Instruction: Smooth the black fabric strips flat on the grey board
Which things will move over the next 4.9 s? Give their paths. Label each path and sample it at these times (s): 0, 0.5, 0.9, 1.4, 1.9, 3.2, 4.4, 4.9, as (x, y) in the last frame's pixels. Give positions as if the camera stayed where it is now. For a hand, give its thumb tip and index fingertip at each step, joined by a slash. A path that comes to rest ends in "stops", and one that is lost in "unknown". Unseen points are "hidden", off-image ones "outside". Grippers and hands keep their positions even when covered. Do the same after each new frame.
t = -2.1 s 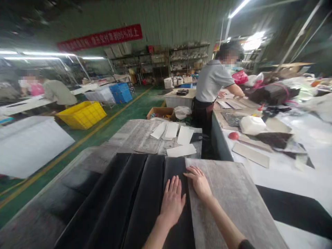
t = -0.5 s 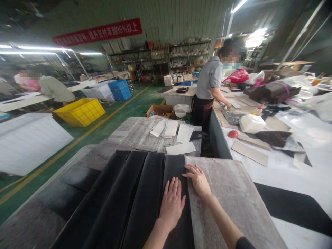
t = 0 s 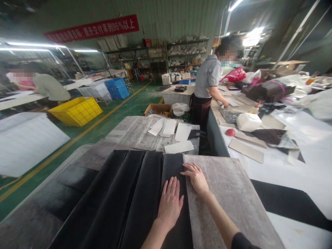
left hand: (180, 195)/(179, 180) (180, 196)/(179, 182) (182, 196)/(179, 182) (180, 199)/(179, 184) (184, 205)/(179, 184) (188, 212)/(180, 190) (189, 214)/(177, 187) (189, 214)/(177, 187)
right hand: (189, 173)/(180, 173) (189, 173)/(180, 173) (193, 172)/(182, 171) (191, 180)/(180, 178) (190, 181)/(181, 179) (190, 182)/(181, 184) stops

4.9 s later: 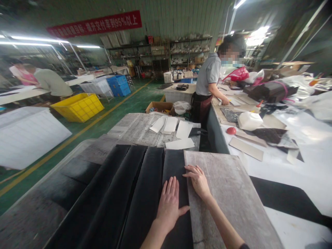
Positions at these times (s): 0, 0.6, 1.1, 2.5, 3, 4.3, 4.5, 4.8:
left hand: (189, 205)/(178, 180) (189, 207)/(178, 181) (184, 206)/(179, 185) (185, 210)/(180, 191) (183, 210)/(180, 192) (187, 215)/(179, 195) stops
right hand: (192, 175)/(183, 176) (193, 182)/(182, 177) (192, 183)/(182, 178) (192, 184)/(181, 182) (193, 187)/(183, 186) (183, 187)/(181, 186) (181, 188)/(180, 185) (181, 187)/(178, 189)

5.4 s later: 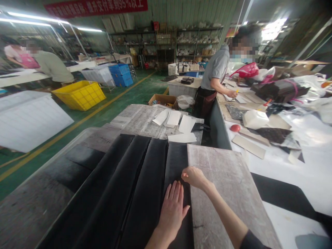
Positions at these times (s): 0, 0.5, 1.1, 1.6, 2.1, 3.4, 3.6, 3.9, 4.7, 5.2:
left hand: (188, 203)/(182, 185) (186, 204)/(182, 185) (186, 202)/(182, 185) (186, 203)/(182, 182) (188, 204)/(182, 182) (190, 208)/(183, 184) (190, 209)/(182, 186) (190, 210)/(182, 186) (189, 211)/(181, 182) (191, 213)/(180, 180)
right hand: (186, 176)/(183, 179) (186, 177)/(184, 180) (187, 174)/(183, 174) (190, 180)/(186, 180) (190, 180)/(185, 179) (189, 179)/(185, 179) (189, 180)/(185, 179) (189, 180)/(185, 179) (194, 180)/(185, 179) (194, 180)/(185, 179)

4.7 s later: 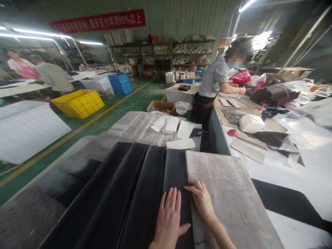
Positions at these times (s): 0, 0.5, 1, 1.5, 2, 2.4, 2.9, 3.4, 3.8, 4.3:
left hand: (190, 225)/(180, 192) (191, 227)/(179, 190) (190, 227)/(179, 191) (186, 225)/(178, 191) (184, 226)/(179, 201) (186, 228)/(179, 199) (187, 230)/(178, 199) (189, 241)/(182, 210) (191, 241)/(181, 209) (194, 244)/(180, 205)
right hand: (194, 189)/(184, 188) (193, 190)/(184, 189) (193, 190)/(184, 190) (195, 197)/(185, 193) stops

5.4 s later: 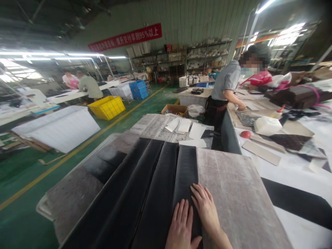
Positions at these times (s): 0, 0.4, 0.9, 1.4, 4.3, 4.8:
left hand: (201, 240)/(194, 208) (171, 210)/(166, 191) stops
right hand: (193, 197)/(190, 187) (192, 198)/(190, 187) (193, 196)/(192, 187) (197, 196)/(194, 191) (170, 181)/(169, 181) (170, 182)/(169, 180)

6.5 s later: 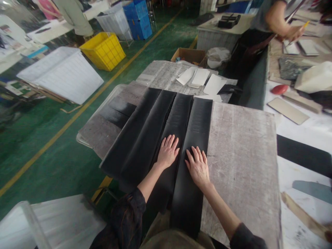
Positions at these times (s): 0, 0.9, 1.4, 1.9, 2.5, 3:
left hand: (178, 149)/(178, 139) (169, 197)/(170, 179) (168, 190)/(169, 178) (166, 187)/(167, 181) (165, 192)/(168, 180) (165, 182)/(166, 177)
right hand: (187, 160)/(187, 150) (187, 160)/(187, 151) (189, 188)/(186, 184) (167, 191)/(173, 185) (165, 185)/(170, 195) (170, 190)/(173, 188)

